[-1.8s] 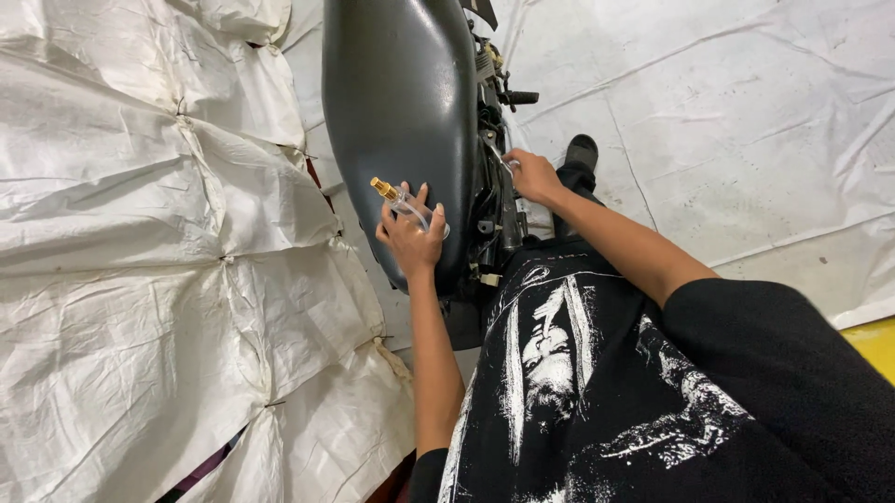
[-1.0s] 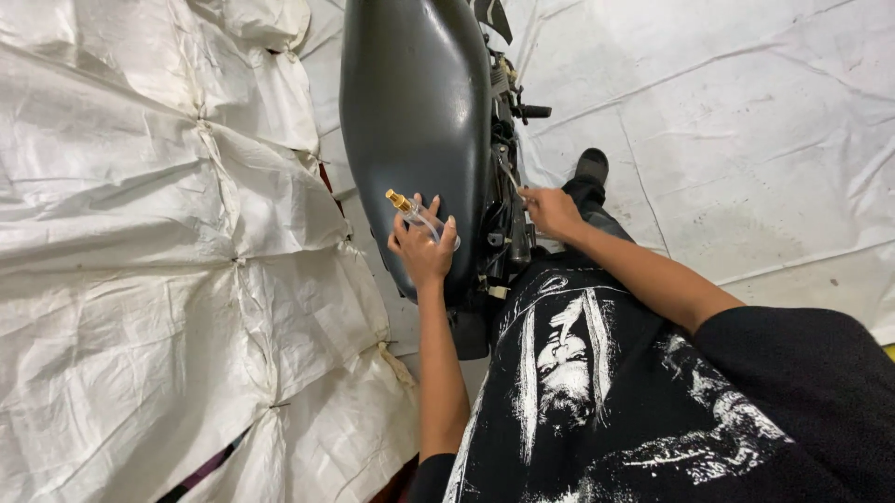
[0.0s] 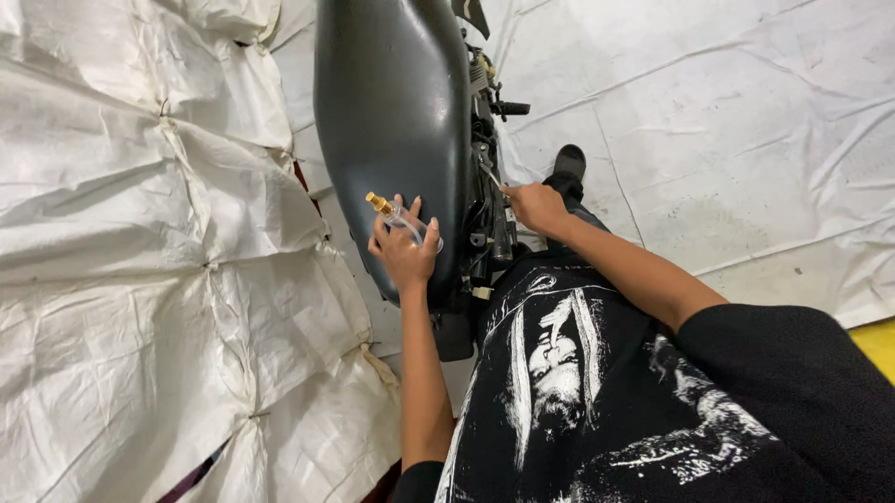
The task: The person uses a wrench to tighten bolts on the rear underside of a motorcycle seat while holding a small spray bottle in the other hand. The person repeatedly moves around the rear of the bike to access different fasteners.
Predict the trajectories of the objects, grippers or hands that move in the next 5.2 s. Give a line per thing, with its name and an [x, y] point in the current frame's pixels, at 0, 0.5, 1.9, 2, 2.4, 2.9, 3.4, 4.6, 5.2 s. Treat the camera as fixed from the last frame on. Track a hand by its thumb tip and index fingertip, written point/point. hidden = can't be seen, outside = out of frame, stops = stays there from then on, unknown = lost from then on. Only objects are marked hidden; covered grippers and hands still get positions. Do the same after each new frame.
slim silvery brush-like hand tool: [496, 180] [493, 166] [490, 159] stops
right hand: [515, 198]/[505, 191] [509, 185]/[499, 176] [508, 173]/[496, 169] [504, 170]/[493, 166] [504, 168]/[506, 172] [514, 177]/[504, 171] [509, 180]/[500, 174] stops

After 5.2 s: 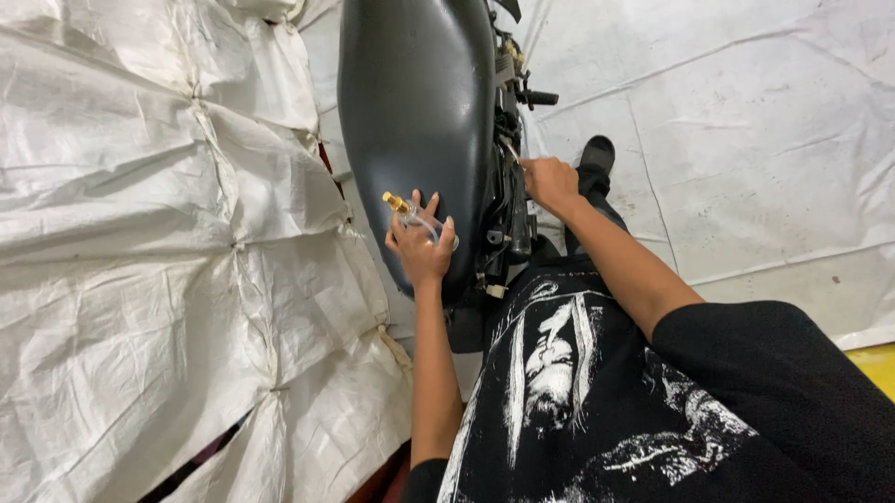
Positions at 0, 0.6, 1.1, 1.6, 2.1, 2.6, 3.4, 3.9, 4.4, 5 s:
slim silvery brush-like hand tool: [513, 154] [516, 150] [514, 149] [514, 148] [515, 153] [516, 150] [517, 154] [515, 152] [514, 154] [515, 177]
right hand: [528, 171]/[517, 165] [531, 168]/[519, 162] [532, 165]/[519, 160] [530, 167]/[519, 162] [534, 169]/[520, 163] [533, 168]/[520, 162] [533, 170]/[524, 163] [533, 169]/[519, 163] [532, 172]/[521, 166] [527, 200]/[518, 188]

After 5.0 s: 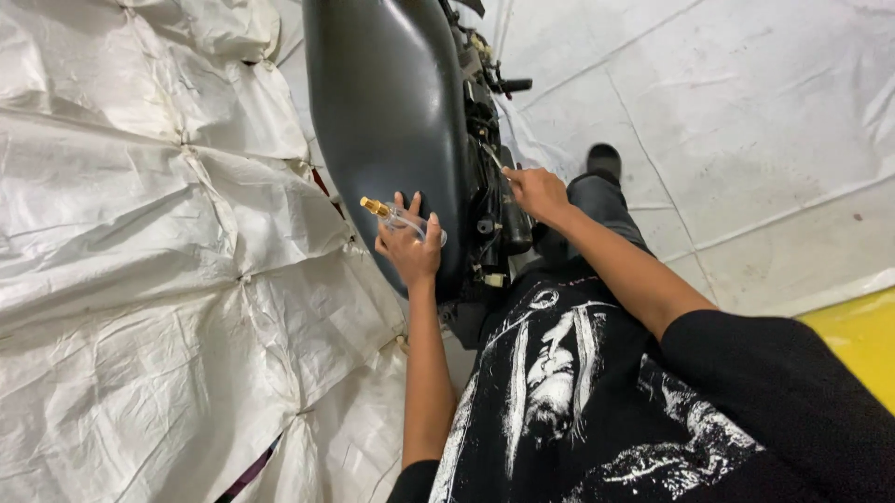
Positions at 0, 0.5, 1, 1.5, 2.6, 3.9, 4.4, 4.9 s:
right hand: [514, 184]/[503, 174] [511, 203]/[502, 191] [512, 203]/[504, 189] [513, 203]/[504, 190] [502, 198]/[496, 192] [494, 194]/[488, 178] [487, 182]/[482, 168] [493, 182]/[488, 169]

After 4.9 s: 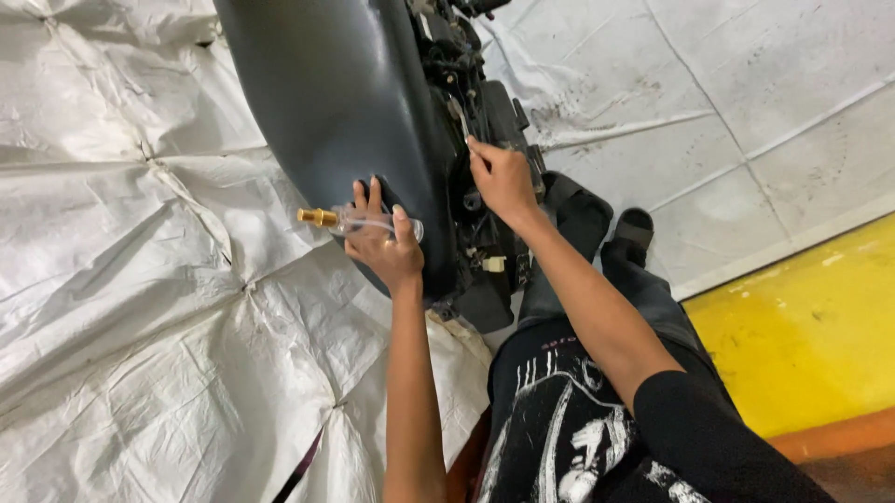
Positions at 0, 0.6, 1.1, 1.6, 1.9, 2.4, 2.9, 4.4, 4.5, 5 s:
clear spray bottle with gold nozzle: [359, 224] [362, 226] [361, 224] [361, 224] [360, 220] [375, 220] [379, 212] stops
slim silvery brush-like hand tool: [464, 127] [464, 127] [450, 119] [455, 118] [453, 117] [460, 132] [486, 156] [497, 175] [492, 167] [494, 185]
left hand: [403, 208]/[376, 181] [403, 209]/[376, 181] [403, 206]/[376, 179] [402, 207]/[376, 181] [400, 204]/[374, 176] [413, 210]/[378, 181] [415, 213]/[383, 190] stops
right hand: [476, 155]/[467, 140] [482, 154]/[470, 137] [467, 148]/[454, 129] [472, 149]/[458, 132] [474, 147]/[460, 133] [480, 148]/[465, 134] [507, 184]/[495, 168] [512, 203]/[502, 183] [509, 191]/[499, 173] [525, 208]/[509, 193]

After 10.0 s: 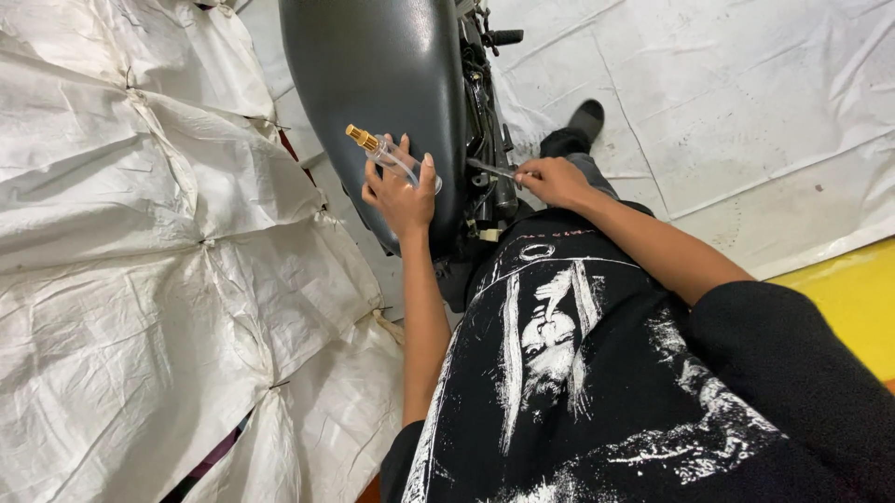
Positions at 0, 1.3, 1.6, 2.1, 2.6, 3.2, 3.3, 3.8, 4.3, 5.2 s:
slim silvery brush-like hand tool: [498, 170] [496, 121] [497, 119] [506, 94] [497, 118] [497, 128] [496, 122] [495, 100] [490, 103] [494, 139]
left hand: [430, 156]/[407, 136] [432, 158]/[397, 134] [430, 156]/[397, 134] [425, 148]/[388, 134] [433, 151]/[392, 132] [429, 149]/[393, 130] [431, 147]/[393, 129] [431, 146]/[394, 126] [425, 144]/[392, 123] [419, 158]/[386, 138]
right hand: [518, 179]/[515, 177] [505, 107]/[503, 95] [504, 104]/[504, 92] [520, 77]/[525, 72] [517, 105]/[521, 105] [519, 130]/[520, 136] [517, 120]/[521, 127] [515, 100]/[520, 110] [512, 111]/[518, 118] [509, 154]/[509, 169]

